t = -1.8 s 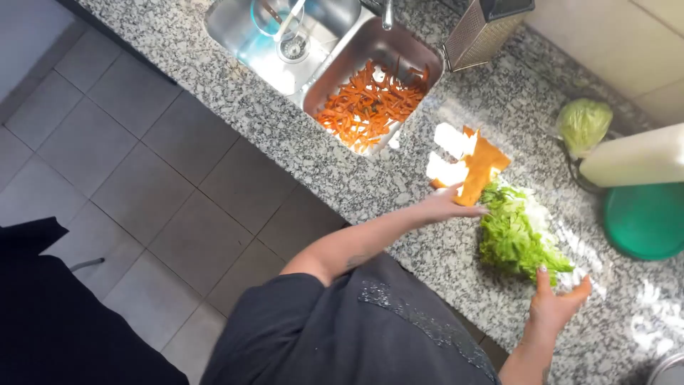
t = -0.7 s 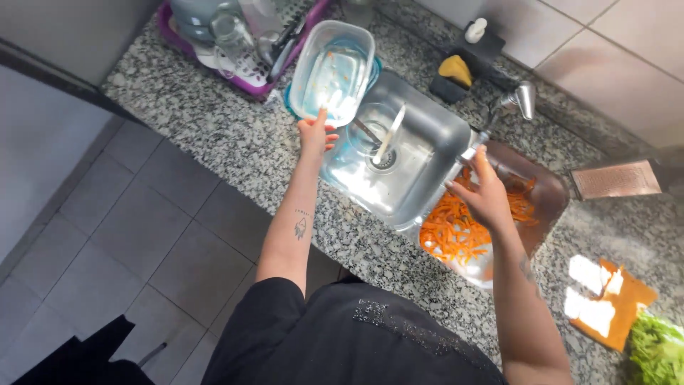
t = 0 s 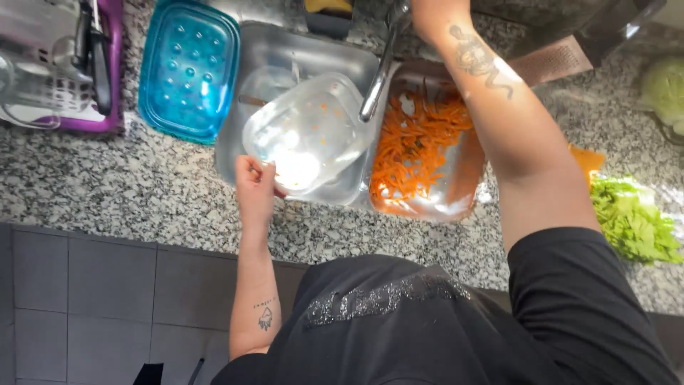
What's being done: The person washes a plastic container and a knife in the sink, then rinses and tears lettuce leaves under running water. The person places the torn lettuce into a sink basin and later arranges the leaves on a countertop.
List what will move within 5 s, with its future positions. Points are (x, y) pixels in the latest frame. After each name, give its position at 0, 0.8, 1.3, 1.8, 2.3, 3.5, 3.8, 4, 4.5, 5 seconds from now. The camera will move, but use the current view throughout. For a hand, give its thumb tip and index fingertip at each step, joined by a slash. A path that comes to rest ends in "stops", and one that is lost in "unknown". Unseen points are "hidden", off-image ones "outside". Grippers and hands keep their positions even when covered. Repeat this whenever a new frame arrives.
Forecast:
clear rectangular plastic container: (309, 133) (352, 145) (471, 151) (455, 173) (461, 186) (394, 152) (388, 149) (398, 144) (456, 131) (521, 130)
chrome swivel faucet: (399, 71) (409, 60) stops
left hand: (269, 164)/(260, 169) (294, 161)/(276, 149) (417, 135)/(422, 123) (398, 161)/(394, 143) (419, 144)/(412, 135) (376, 149)/(360, 120) (378, 152)/(354, 113) (373, 144)/(364, 102) (408, 114)/(400, 83) (406, 140)/(397, 115)

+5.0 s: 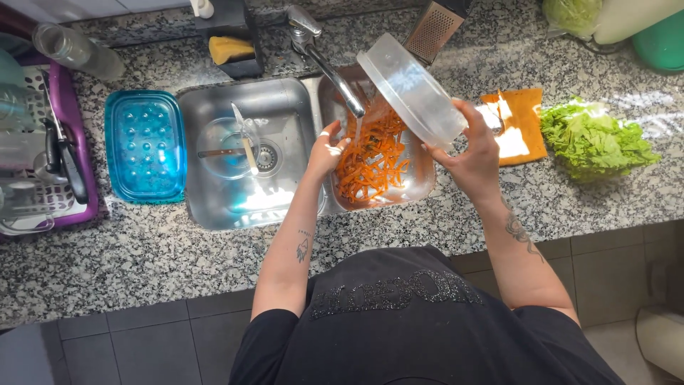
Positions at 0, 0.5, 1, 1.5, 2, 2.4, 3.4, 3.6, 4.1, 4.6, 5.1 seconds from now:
clear rectangular plastic container: (411, 91) (393, 126) (332, 137) (340, 143) (329, 149) (323, 152) (423, 116) (441, 111) (489, 121) (474, 122) (474, 122)
white-handled knife: (245, 139) (245, 139) (245, 139) (245, 139) (245, 139) (245, 139) (245, 139) (245, 139) (245, 139) (239, 141) (266, 132)
chrome swivel faucet: (330, 72) (330, 72) (330, 72) (330, 72) (330, 72) (330, 72) (330, 72) (330, 72) (330, 72) (309, 81) (288, 83)
left hand: (350, 139)/(337, 121) (335, 134)/(331, 123) (300, 163)/(281, 149) (309, 172)/(280, 142) (320, 188)/(286, 168) (277, 172)/(263, 156) (318, 89)/(319, 50) (320, 96)/(318, 55) (268, 188)/(264, 179) (241, 156)/(230, 148) (272, 142)/(265, 120)
right hand: (428, 146)/(456, 101) (435, 133)/(441, 117) (369, 114)/(367, 111) (374, 152)/(380, 122) (349, 150)/(360, 119) (374, 126)/(362, 135) (432, 168)/(440, 139) (463, 165)/(473, 145) (526, 153)/(550, 151) (295, 138)/(319, 105) (282, 141)/(284, 136)

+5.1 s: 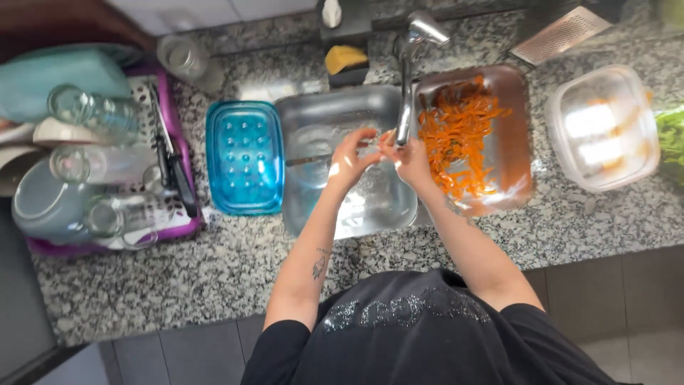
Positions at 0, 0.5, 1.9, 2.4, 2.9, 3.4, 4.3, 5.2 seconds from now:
white-handled knife: (374, 143) (409, 143) (418, 138) (380, 155) (389, 159) (405, 155) (388, 157) (435, 154)
wooden-handled knife: (310, 160) (310, 160) (310, 160) (302, 164) (374, 153) (397, 152) (139, 121) (164, 134)
left hand: (385, 153)/(376, 131) (396, 154)/(395, 149) (383, 162)/(382, 169) (310, 164)/(310, 158) (383, 162)/(372, 156) (392, 171)/(388, 158) (139, 136)/(128, 132) (328, 184)/(331, 169)
right hand: (385, 151)/(388, 146) (403, 144)/(409, 139) (417, 130)/(424, 130) (378, 165)/(382, 163) (379, 169)/(382, 157) (401, 148)/(406, 146) (392, 156)/(394, 158) (449, 151)/(451, 152)

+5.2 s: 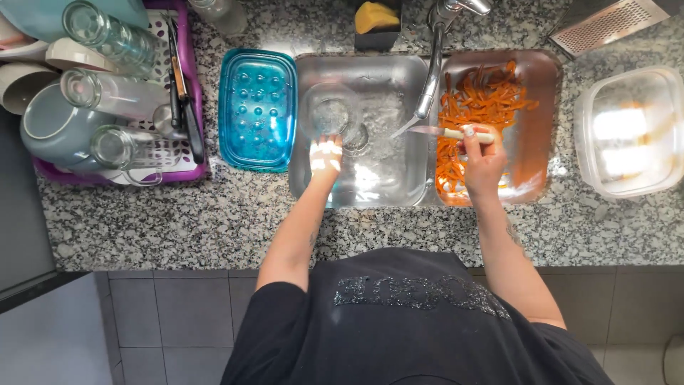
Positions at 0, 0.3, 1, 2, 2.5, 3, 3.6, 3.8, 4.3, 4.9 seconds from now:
white-handled knife: (449, 133) (405, 160) (398, 178) (443, 199) (428, 219) (444, 237) (447, 241) (431, 236) (391, 244) (393, 225)
clear round plastic bowl: (330, 114) (351, 122) (365, 174) (397, 159) (383, 154) (404, 157) (420, 145) (399, 148) (240, 178) (27, 113)
left hand: (335, 153)/(340, 139) (347, 135)/(345, 127) (342, 127)/(343, 129) (348, 136)/(351, 133) (314, 181)/(321, 170) (329, 201)/(327, 197) (323, 208)/(319, 203) (317, 207)/(313, 202) (174, 214)/(198, 206) (14, 156)/(23, 155)
right hand: (465, 131)/(466, 133) (401, 160)/(396, 161) (388, 181)/(389, 179) (436, 160)/(430, 169) (429, 164)/(422, 173) (456, 179)/(446, 184) (466, 174)/(456, 185) (442, 174)/(440, 180) (381, 191)/(370, 185) (389, 181)/(380, 182)

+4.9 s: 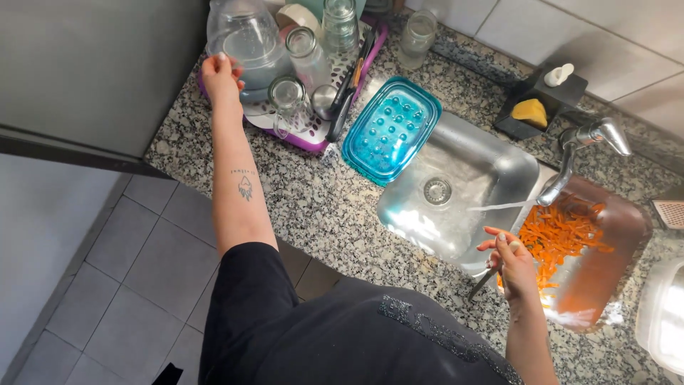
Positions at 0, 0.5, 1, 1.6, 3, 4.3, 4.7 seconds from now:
clear rectangular plastic container: (664, 319) (664, 319) (664, 319) (664, 319) (573, 196) (458, 207) (425, 139)
white-handled knife: (492, 272) (483, 264) (607, 225) (601, 221) (603, 379) stops
left hand: (221, 57)/(225, 59) (264, 22)/(255, 22) (415, 137)/(422, 140) (437, 221)/(440, 219) (432, 262)/(440, 253) (393, 264)/(395, 250) (315, 250)/(320, 237)
right hand: (497, 234)/(484, 232) (487, 228)/(476, 225) (592, 183)/(596, 184) (598, 198)/(617, 159) (591, 319)/outside (476, 261)/(511, 229) (410, 183)/(408, 190)

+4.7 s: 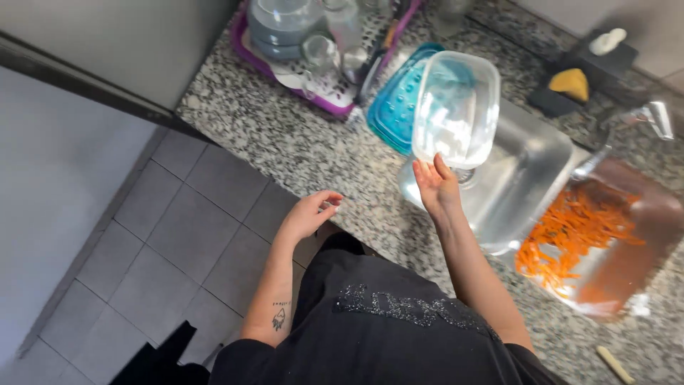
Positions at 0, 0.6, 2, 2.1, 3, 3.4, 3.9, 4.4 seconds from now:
clear rectangular plastic container: (456, 109) (411, 85) stops
clear glass plate: hidden hidden (269, 45) (269, 45) (264, 89) (270, 79) (258, 68) outside
left hand: (337, 210)/(342, 200) (248, 132)/(257, 126) (243, 36)/(252, 42) (240, 34)/(249, 41) (245, 36)/(256, 46) (244, 36)/(255, 44) (248, 39)/(256, 45) (234, 32)/(256, 39)
right hand: (437, 152)/(434, 161) (377, 143)/(378, 154) (273, 66)/(284, 70) (271, 70)/(280, 69) (265, 118)/(272, 116) (266, 96)/(273, 94) (241, 75)/(247, 89) outside

